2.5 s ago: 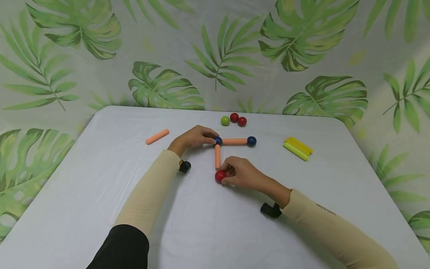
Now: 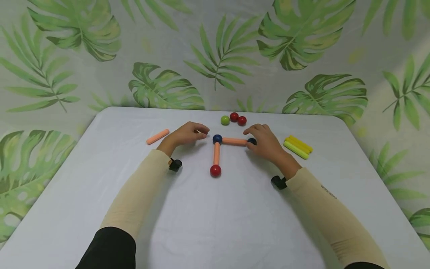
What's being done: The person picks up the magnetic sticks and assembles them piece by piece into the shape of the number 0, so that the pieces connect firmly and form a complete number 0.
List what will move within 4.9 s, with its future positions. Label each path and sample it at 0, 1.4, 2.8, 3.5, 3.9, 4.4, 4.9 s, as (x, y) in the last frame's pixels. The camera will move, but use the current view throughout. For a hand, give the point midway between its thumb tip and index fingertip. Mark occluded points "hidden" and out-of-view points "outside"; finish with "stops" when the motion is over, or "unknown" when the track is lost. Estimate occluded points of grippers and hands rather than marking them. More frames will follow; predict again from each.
orange magnetic stick: (158, 137) (159, 139) (192, 168) (210, 179) stops
left hand: (210, 134) (162, 136) (196, 166) (214, 176) (215, 175) (213, 175) (205, 162)

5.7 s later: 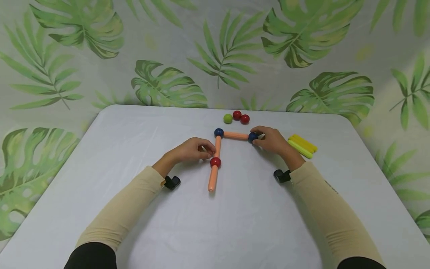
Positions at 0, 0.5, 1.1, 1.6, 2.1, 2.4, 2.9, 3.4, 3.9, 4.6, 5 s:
red magnetic ball: (245, 120) (245, 120) (245, 120) (245, 120) (246, 119) (246, 119) (248, 117) (256, 115) (249, 151) (228, 196) (221, 193)
right hand: (255, 137) (254, 137) (254, 130) (248, 118) (248, 118) (249, 118) (250, 116) (257, 115) (250, 153) (232, 195) (224, 194)

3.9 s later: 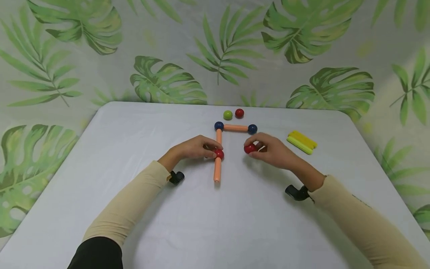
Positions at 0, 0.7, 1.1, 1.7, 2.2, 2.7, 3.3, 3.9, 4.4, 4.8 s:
red magnetic ball: (249, 148) (228, 192) (222, 190) (220, 190) (219, 192) (220, 192) (219, 192) (215, 190) stops
right hand: (250, 149) (232, 191) (224, 190) (222, 189) (221, 192) (222, 191) (222, 191) (229, 176) (254, 133) (251, 132)

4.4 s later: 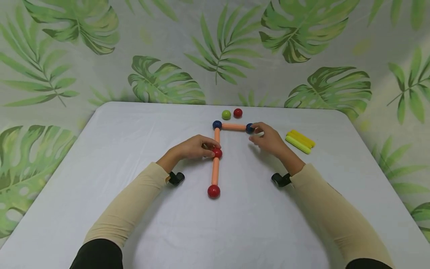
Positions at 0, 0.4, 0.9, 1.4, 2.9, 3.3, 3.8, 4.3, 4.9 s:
lime green magnetic stick: (298, 145) (298, 145) (298, 145) (298, 145) (296, 144) (294, 146) (280, 153) (258, 172) (249, 181)
left hand: (220, 150) (219, 149) (214, 151) (209, 166) (217, 187) stops
right hand: (252, 133) (250, 132) (254, 145) (261, 148) (297, 144) (294, 146) (280, 152) (259, 170) (249, 180)

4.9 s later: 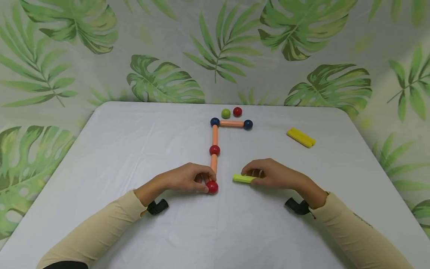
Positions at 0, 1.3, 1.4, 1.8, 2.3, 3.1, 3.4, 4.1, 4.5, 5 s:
lime green magnetic stick: (249, 180) (234, 187) stops
right hand: (249, 179) (236, 188) (235, 188) (235, 188) (237, 178) (249, 114) (245, 109) (231, 111) stops

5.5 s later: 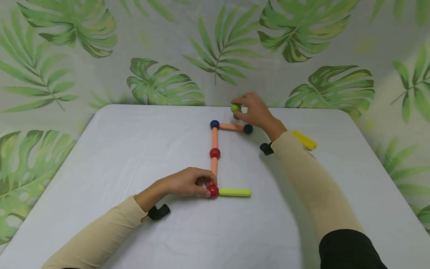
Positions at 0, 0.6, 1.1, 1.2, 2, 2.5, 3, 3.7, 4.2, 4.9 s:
lime green magnetic ball: (236, 108) (251, 129) (256, 157) (259, 161) (262, 185) (258, 191) stops
right hand: (237, 108) (252, 128) (258, 157) (260, 161) (264, 184) (261, 191) (259, 191) (256, 152) (250, 141) (251, 140)

